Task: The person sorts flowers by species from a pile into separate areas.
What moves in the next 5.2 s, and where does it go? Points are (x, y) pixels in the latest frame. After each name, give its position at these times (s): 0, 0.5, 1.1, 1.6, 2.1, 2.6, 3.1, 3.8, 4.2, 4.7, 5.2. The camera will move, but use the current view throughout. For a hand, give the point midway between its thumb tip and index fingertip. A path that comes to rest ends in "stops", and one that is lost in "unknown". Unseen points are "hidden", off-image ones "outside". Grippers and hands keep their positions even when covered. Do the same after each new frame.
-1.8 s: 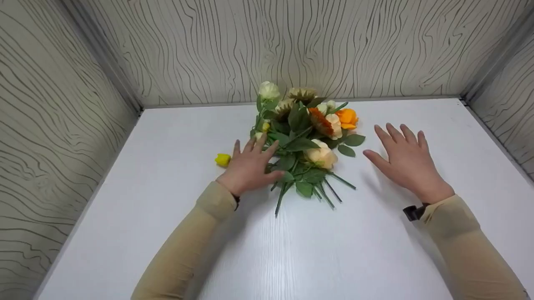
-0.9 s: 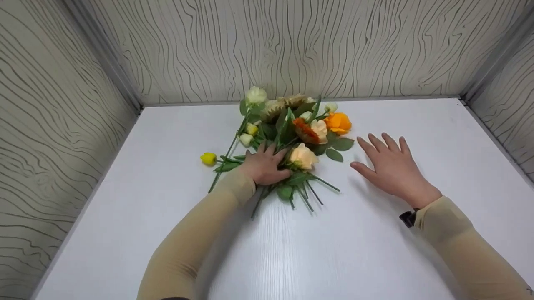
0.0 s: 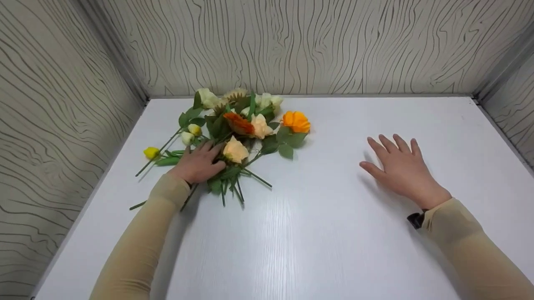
dark orange sunflower: (227, 131) (224, 129) (236, 124) (236, 124) (219, 131) (234, 107) (306, 121) (314, 128) (317, 129) (412, 120) (455, 135)
large peach rose: (221, 167) (217, 167) (212, 160) stops
left hand: (232, 159) (228, 156) (243, 122) (238, 132) (196, 166) (234, 145) (315, 149) (325, 158) (327, 156) (340, 162) (340, 170)

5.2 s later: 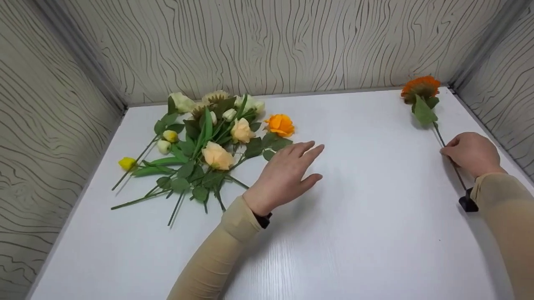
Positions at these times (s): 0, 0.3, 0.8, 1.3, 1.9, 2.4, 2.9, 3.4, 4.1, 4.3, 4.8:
pink tulip: (204, 140) (204, 140) (204, 140) (204, 140) (204, 140) (204, 140) (201, 147) (212, 152) (212, 152) (213, 146) (269, 128)
large peach rose: (193, 174) (193, 174) (193, 174) (193, 174) (193, 174) (196, 171) (204, 167) (220, 169) (214, 173) stops
left hand: (329, 169) (328, 171) (323, 168) (281, 153) (175, 186) (180, 197) (183, 194) (206, 189) (216, 161) (218, 155) (277, 133)
right hand: (452, 161) (451, 160) (383, 141) (327, 164) stops

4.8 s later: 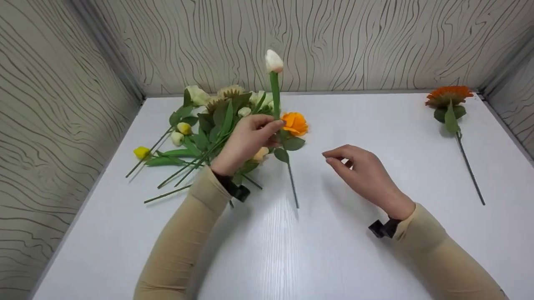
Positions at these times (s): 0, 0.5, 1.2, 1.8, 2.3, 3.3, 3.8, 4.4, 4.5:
pink tulip: (281, 127) (317, 138) (376, 129) (391, 144) (385, 141) stops
left hand: (289, 132) (325, 139) (344, 159) unknown
right hand: (331, 167) (329, 169) (382, 150) (397, 157) (393, 154) (340, 168) (314, 191) stops

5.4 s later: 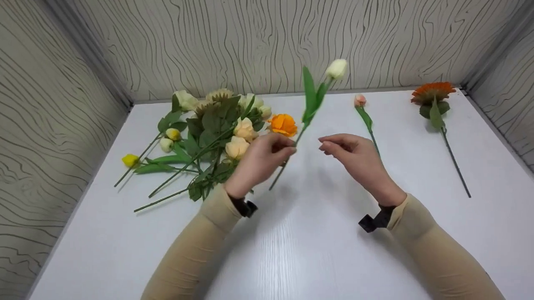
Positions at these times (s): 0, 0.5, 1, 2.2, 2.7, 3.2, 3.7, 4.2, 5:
white tulip: (306, 123) (341, 125) (341, 123) (357, 134) stops
white tulip: (229, 131) (229, 131) (229, 131) (229, 131) (229, 131) (229, 131) (227, 132) (227, 131) (245, 114)
left hand: (299, 156) (334, 173) (330, 171) (334, 178) (328, 174) (234, 153) (199, 166) (199, 165) (228, 148)
right hand: (327, 150) (341, 143) (345, 136) (365, 140) (367, 131) (331, 159) (271, 186) (272, 184) (291, 152)

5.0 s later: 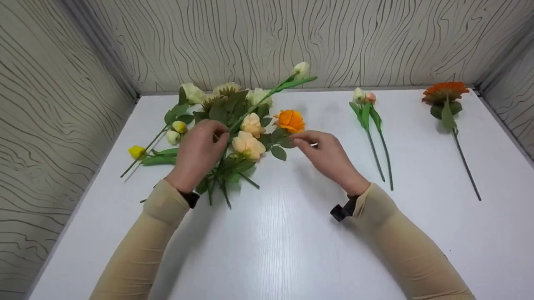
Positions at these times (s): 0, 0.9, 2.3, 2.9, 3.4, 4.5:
white tulip: (254, 108) (345, 114) (383, 136) stops
left hand: (235, 142) (329, 177) (362, 199) (360, 198) (343, 190) (183, 198)
right hand: (299, 148) (346, 121) (387, 139) (386, 140) (393, 133) (279, 185)

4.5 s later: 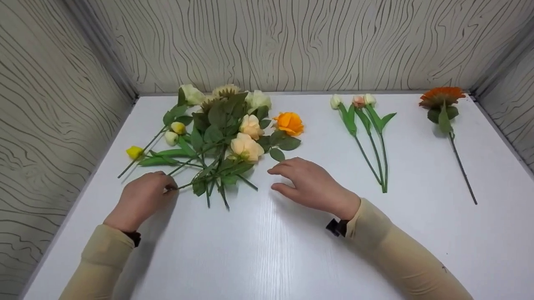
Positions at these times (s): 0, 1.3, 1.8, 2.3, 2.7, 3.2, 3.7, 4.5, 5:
large peach rose: (214, 172) (330, 106) (328, 107) (325, 109) (313, 123) (308, 127) stops
left hand: (181, 199) (320, 158) (326, 170) (311, 152) (273, 123) (270, 122) (262, 119) (236, 140) (248, 169)
right hand: (277, 187) (329, 130) (331, 129) (330, 131) (321, 139) (316, 140) (319, 141) (333, 144) (332, 145)

